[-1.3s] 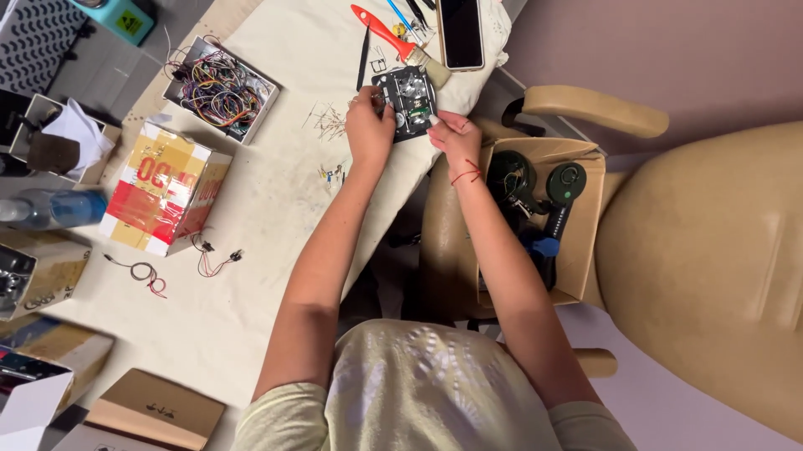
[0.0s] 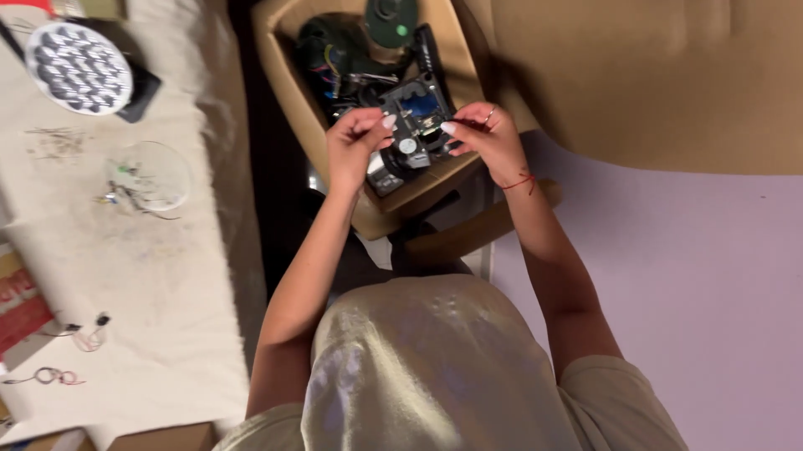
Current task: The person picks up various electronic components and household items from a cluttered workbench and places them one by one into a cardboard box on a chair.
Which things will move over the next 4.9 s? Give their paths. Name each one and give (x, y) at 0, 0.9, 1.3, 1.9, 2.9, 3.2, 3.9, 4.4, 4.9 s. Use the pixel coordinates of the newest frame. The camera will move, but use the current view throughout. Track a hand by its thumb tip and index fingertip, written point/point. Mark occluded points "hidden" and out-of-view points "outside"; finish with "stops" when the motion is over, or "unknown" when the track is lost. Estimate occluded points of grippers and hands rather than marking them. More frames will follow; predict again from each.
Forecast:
black optical drive mechanism: (418, 115) (428, 135) (416, 141) (411, 139) hidden hidden hidden hidden (413, 145)
round silver LED reflector: (79, 68) (79, 68) (79, 68) (79, 68) (79, 68) (79, 68) (97, 82) (234, 109) (398, 88)
left hand: (389, 121)/(380, 113) (408, 151)/(405, 138) (402, 159)/(398, 150) (399, 153)/(393, 142) (207, 169)/(192, 160) (76, 137)/(64, 122) (71, 99)/(64, 95) (210, 124)/(201, 115) (373, 104)/(371, 91)
right hand: (448, 128)/(453, 117) (442, 132)/(440, 127) (432, 138)/(433, 134) (424, 140)/(427, 124) (299, 116)/(299, 98) (174, 95)/(161, 69) (120, 78)/(117, 45) (257, 110)/(264, 82) (420, 89)/(427, 65)

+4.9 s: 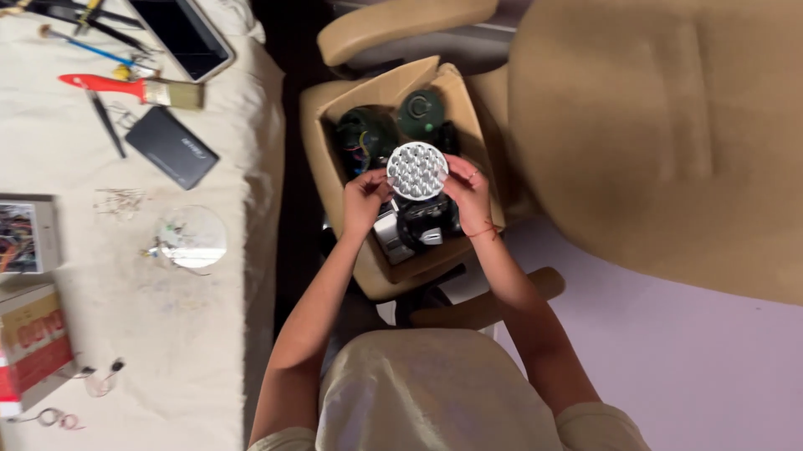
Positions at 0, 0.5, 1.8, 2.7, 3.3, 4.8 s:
round silver LED reflector: (417, 172) (437, 152) (432, 172) (441, 165) stops
flat black drive enclosure: (172, 147) (172, 147) (172, 147) (172, 147) (172, 147) (387, 210)
left hand: (393, 182)/(392, 171) (417, 165)/(415, 154) (417, 181)/(416, 179) (389, 203)/(389, 200) (188, 198)/(165, 191) (333, 260)/(333, 258)
right hand: (437, 174)/(444, 155) (461, 151)/(460, 136) (455, 161)/(443, 146) (458, 164)/(457, 148) (262, 158)/(254, 143) (398, 224)/(403, 210)

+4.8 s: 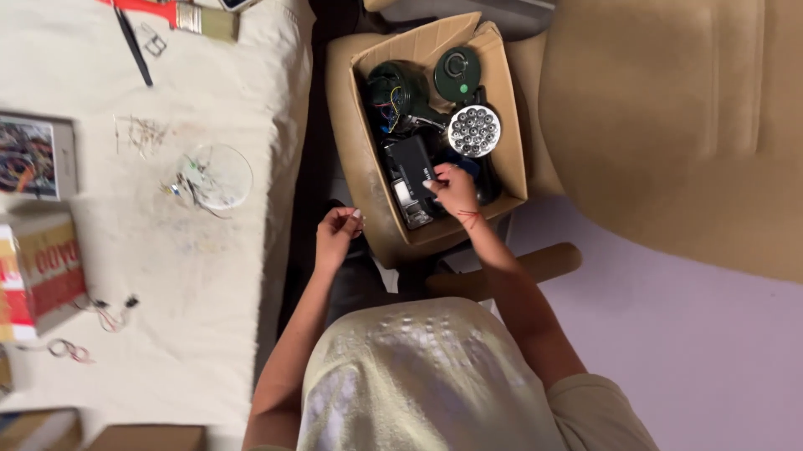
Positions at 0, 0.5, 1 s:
flat black drive enclosure: (415, 169) (398, 169) (404, 173)
left hand: (358, 214)/(358, 213) (380, 248)/(378, 247) (359, 264)/(359, 263)
right hand: (425, 184)/(431, 171) (409, 187)/(413, 169) (408, 183)/(409, 170)

